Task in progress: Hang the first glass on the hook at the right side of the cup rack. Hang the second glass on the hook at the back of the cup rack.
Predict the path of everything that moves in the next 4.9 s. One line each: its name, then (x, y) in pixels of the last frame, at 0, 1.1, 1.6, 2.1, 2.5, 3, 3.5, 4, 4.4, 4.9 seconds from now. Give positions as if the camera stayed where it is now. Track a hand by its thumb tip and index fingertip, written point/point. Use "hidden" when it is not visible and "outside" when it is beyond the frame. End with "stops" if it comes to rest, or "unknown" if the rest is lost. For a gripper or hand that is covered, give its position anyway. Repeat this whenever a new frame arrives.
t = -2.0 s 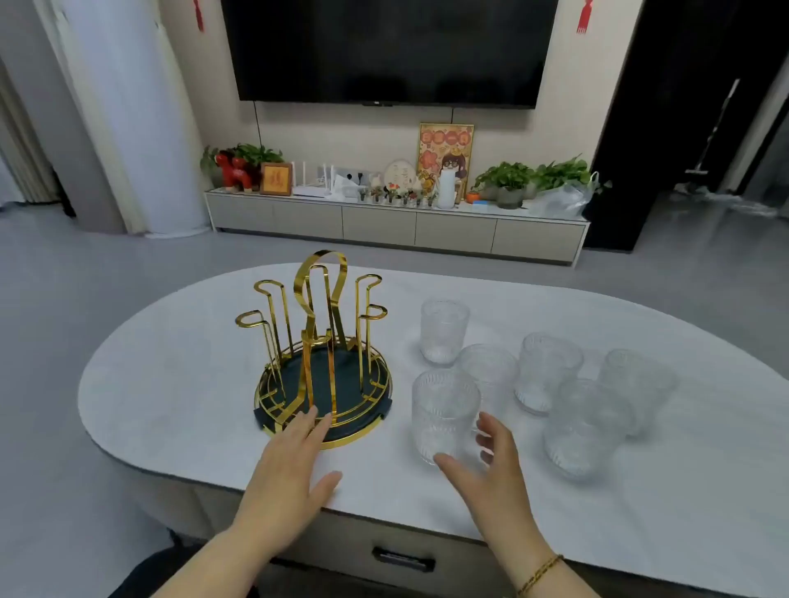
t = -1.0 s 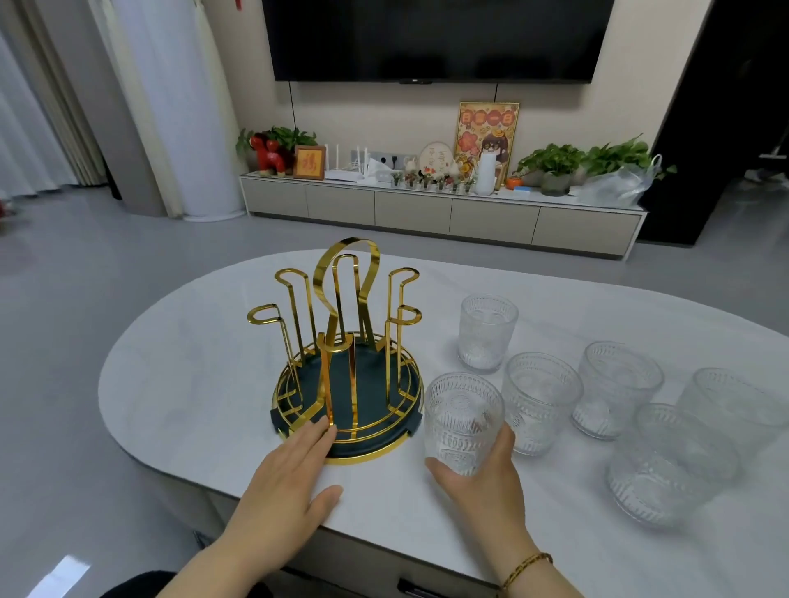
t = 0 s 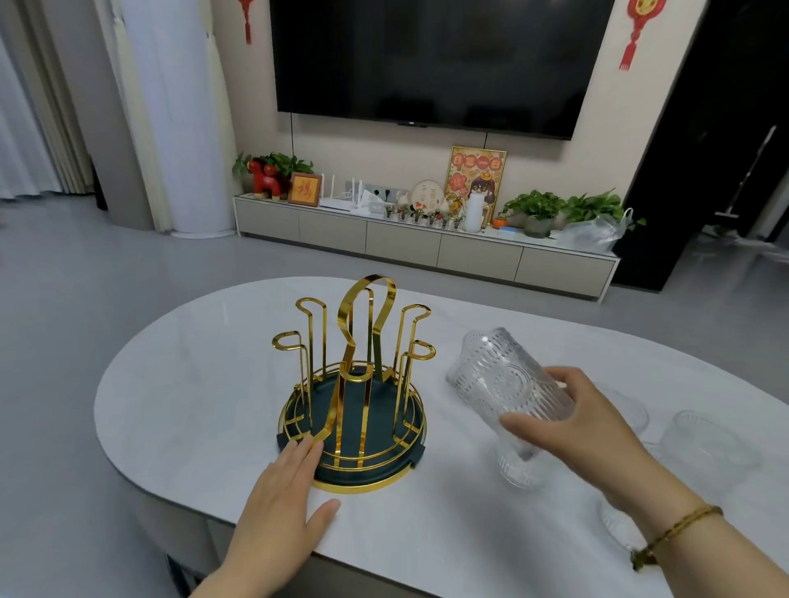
clear ribbed glass: (508, 386) (411, 368) (416, 385) (410, 390) stops
clear ribbed glass: (524, 460) (524, 460) (524, 460) (524, 460) (524, 460) (524, 460) (534, 427) (535, 381) (501, 303) (436, 297)
left hand: (340, 481)/(316, 420) (341, 475)/(317, 416) (342, 474)/(315, 415) (346, 472)/(322, 416) (385, 496)/(379, 444) (400, 515)/(393, 450) (376, 560)/(375, 486) (401, 514)/(380, 491) (403, 412)/(368, 375) (376, 395)/(366, 387)
right hand: (496, 418)/(526, 370) (406, 372)/(420, 310) (396, 379)/(407, 319) (416, 383)/(438, 322) (509, 483)/(519, 455) (504, 474)/(548, 446) (490, 444)/(553, 424) (511, 405)/(554, 365) (488, 310)/(525, 283) (426, 290)/(457, 253)

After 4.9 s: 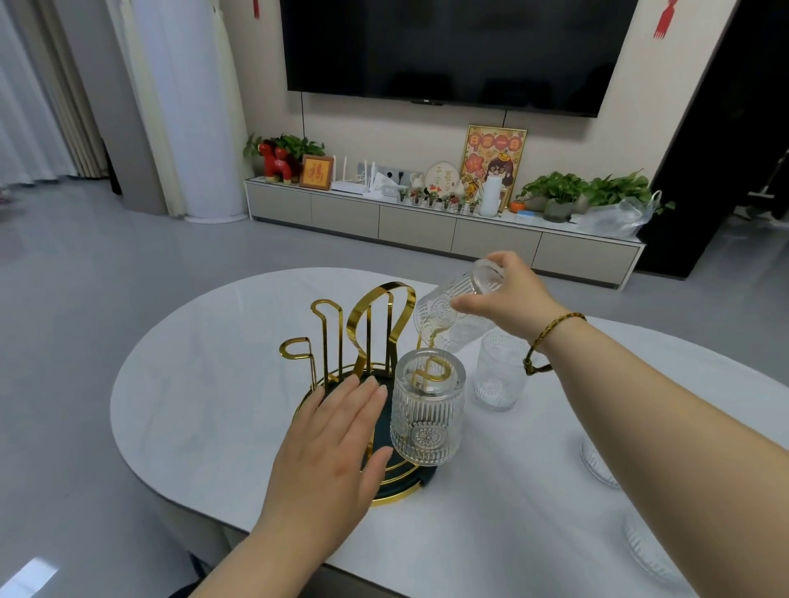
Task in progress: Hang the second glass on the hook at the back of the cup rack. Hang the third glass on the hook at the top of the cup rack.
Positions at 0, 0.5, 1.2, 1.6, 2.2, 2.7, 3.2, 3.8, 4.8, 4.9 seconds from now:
clear ribbed glass: (457, 306) (432, 330) (444, 354) stops
clear ribbed glass: (653, 543) (653, 543) (653, 543) (653, 543) (709, 542) (698, 527) (646, 506) (598, 358) (388, 267) (383, 276)
left hand: (394, 420)/(382, 401) (381, 467)/(377, 389) (399, 496)/(395, 433) (456, 589)/(457, 526) outside/(439, 562) (440, 558)/(438, 506) (388, 420)/(375, 370) (347, 426)/(350, 404) (330, 412)/(345, 379) (331, 409)/(347, 378)
right hand: (446, 297)/(480, 255) (414, 332)/(440, 291) (530, 407)/(534, 373) (591, 565)/(590, 531) (619, 536)/(726, 529) (622, 521)/(711, 530) (590, 515)/(653, 482) (572, 373)/(615, 335) (373, 254)/(397, 211) (368, 264)/(391, 224)

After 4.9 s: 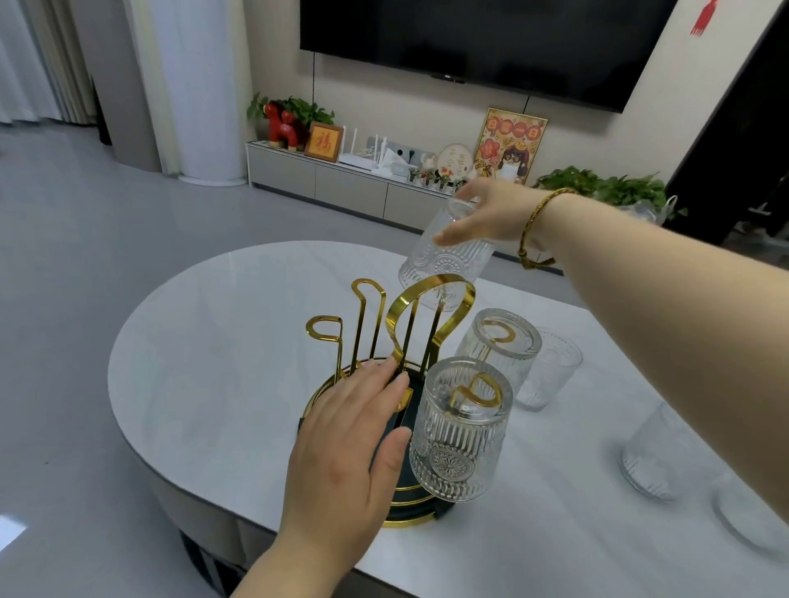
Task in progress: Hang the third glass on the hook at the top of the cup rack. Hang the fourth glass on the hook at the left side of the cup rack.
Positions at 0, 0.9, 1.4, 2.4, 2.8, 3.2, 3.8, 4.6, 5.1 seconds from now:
clear ribbed glass: (446, 254) (430, 311) stops
clear ribbed glass: (666, 454) (666, 454) (666, 454) (678, 446) (671, 438) (655, 394) (500, 175) (361, 302) (360, 318)
left hand: (407, 405)/(407, 367) (406, 402)/(409, 364) (507, 484)/(483, 442) (537, 570)/(528, 503) (577, 575)/(570, 515) (498, 497)/(478, 444) (416, 445)/(399, 376) (405, 446)/(398, 355) (407, 456)/(395, 366)
right hand: (426, 238)/(447, 196) (408, 264)/(424, 254) (574, 313)/(564, 306) (639, 474)/(719, 445) (631, 454)/(710, 440) (625, 418)/(671, 377) (501, 221)/(519, 125) (354, 317)/(345, 248) (343, 291)/(339, 249)

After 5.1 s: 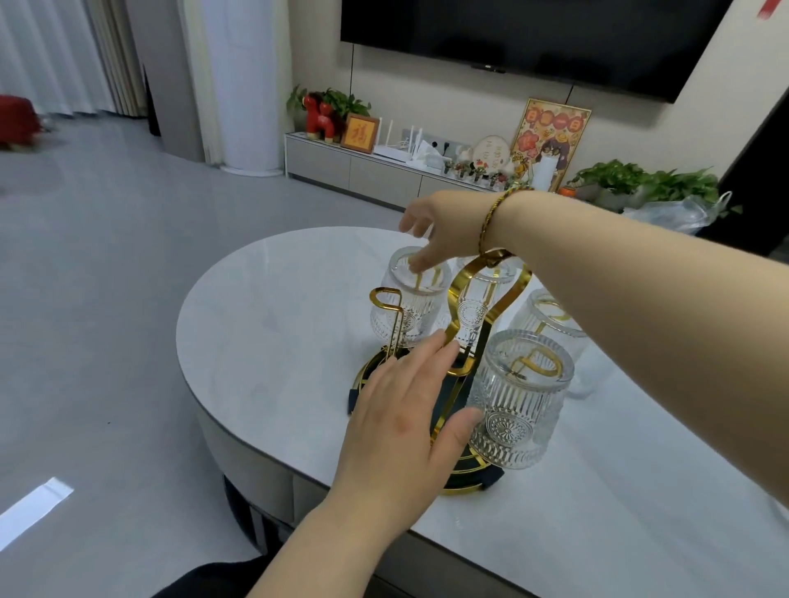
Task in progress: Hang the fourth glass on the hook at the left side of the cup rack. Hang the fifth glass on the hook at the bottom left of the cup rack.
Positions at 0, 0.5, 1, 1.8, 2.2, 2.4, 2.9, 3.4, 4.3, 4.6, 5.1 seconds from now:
clear ribbed glass: outside outside outside outside outside outside (725, 307) (486, 222) (382, 322) (381, 332) (395, 322)
left hand: (478, 413)/(464, 332) (529, 447)/(521, 408) (590, 546)/(598, 499) (546, 583)/(558, 537) (620, 546)/(585, 539) (607, 506)/(565, 487) (455, 447)/(442, 373) (453, 450)/(449, 370) (384, 506)/(392, 422) (385, 508)/(395, 424) (393, 508)/(402, 426)
right hand: (402, 266)/(396, 227) (609, 297)/(582, 275) (727, 518)/(716, 485) (780, 492)/outside (777, 490)/outside (764, 486)/outside (707, 359)/(756, 266) (490, 262)/(510, 157) (364, 342)/(365, 258) (356, 353)/(358, 270) (360, 326)/(369, 251)

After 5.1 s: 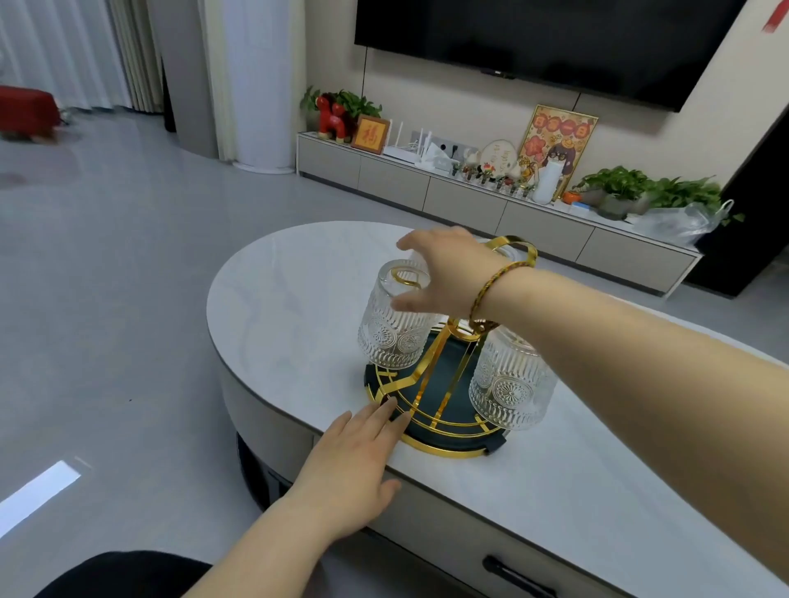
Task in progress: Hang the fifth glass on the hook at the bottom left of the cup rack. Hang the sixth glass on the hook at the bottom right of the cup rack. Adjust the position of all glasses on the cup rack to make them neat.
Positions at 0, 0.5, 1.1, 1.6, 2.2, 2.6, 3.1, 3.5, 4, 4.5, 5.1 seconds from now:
clear ribbed glass: (513, 380) (513, 380) (513, 380) (513, 380) (513, 380) (513, 380) (513, 380) (513, 380) (513, 380) (538, 348) (545, 354)
clear ribbed glass: (588, 346) (588, 346) (588, 346) (597, 345) (679, 300) (647, 255) (495, 298) (467, 339) (466, 346) stops
left hand: (406, 464)/(415, 393) (434, 487)/(430, 402) (456, 452)/(449, 385) (458, 451)/(447, 381) (450, 450)/(438, 382) (438, 456)/(422, 396) (437, 460)/(426, 402) (438, 462)/(426, 399) (435, 459)/(425, 399) (455, 462)/(448, 403) (457, 460)/(448, 401)
right hand: (384, 297)/(392, 234) (604, 297)/(603, 275) (560, 368)/(617, 352) (566, 361)/(605, 349) (664, 334)/(705, 283) (717, 293)/(660, 190) (497, 315)/(482, 226) (463, 352)/(444, 270) (482, 332)/(476, 253) (515, 356)/(573, 298) (515, 360)/(577, 307)

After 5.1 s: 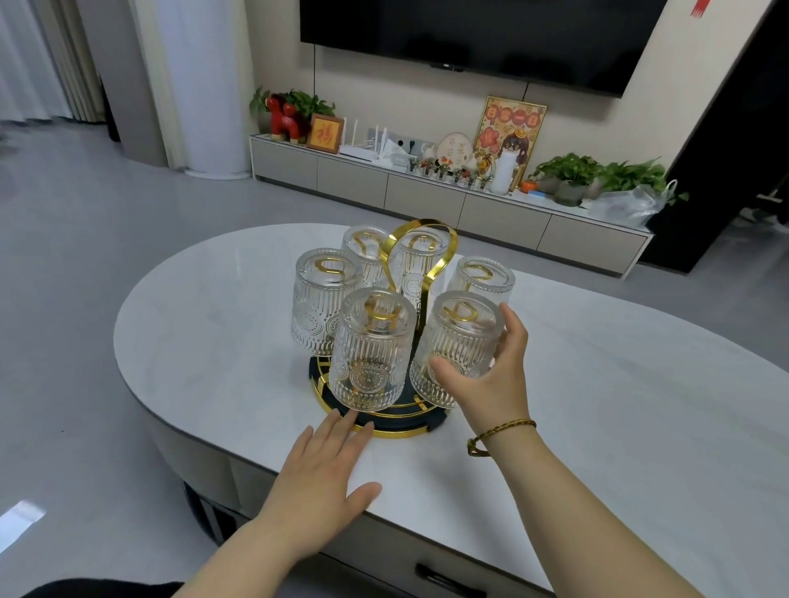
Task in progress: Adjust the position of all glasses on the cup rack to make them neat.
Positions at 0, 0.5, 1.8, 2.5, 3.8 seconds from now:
left hand: (379, 468)/(371, 406) (381, 466)/(373, 404) (411, 478)/(391, 443) (396, 511)/(378, 454) (283, 483)/(305, 417)
right hand: (425, 359)/(487, 297) (420, 361)/(485, 293) (465, 293)/(493, 252) (466, 287)/(496, 241) (410, 268)/(404, 238)

